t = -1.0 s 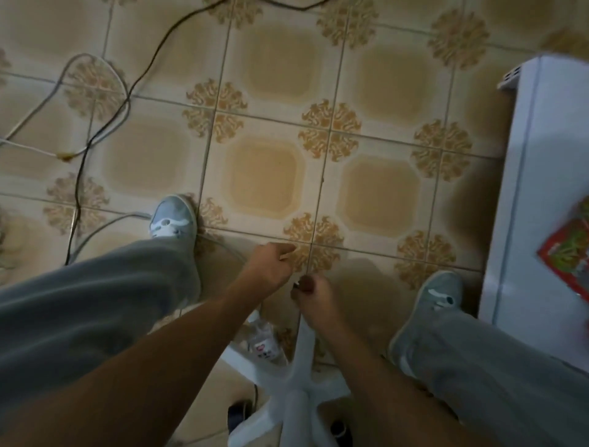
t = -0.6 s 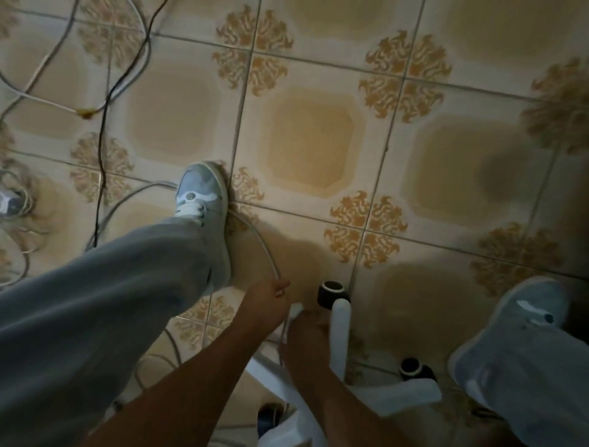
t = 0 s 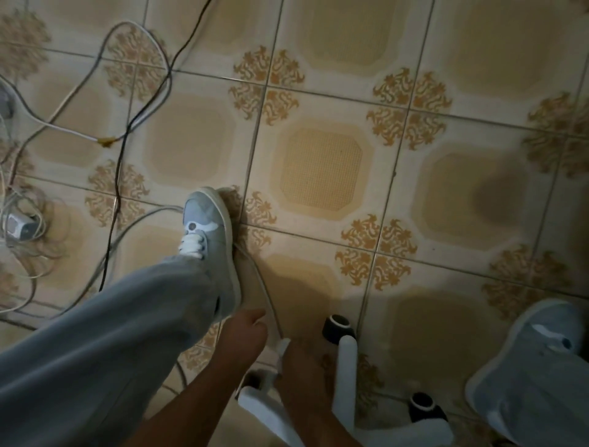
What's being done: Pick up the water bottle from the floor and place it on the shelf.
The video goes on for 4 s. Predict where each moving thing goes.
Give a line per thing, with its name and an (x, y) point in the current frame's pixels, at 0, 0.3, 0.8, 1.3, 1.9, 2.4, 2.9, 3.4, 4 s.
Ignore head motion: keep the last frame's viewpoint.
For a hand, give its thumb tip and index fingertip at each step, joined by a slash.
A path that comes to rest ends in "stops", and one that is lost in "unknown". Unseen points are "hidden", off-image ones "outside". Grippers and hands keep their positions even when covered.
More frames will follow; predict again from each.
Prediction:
clear water bottle with white cap: (286, 371) (290, 322) outside hidden hidden hidden hidden hidden hidden
left hand: (258, 326)/(265, 308) (245, 338)/(252, 315) (459, 267)/(534, 163) unknown
right hand: (288, 365)/(297, 348) (276, 301)/(292, 278) (583, 124)/outside unknown

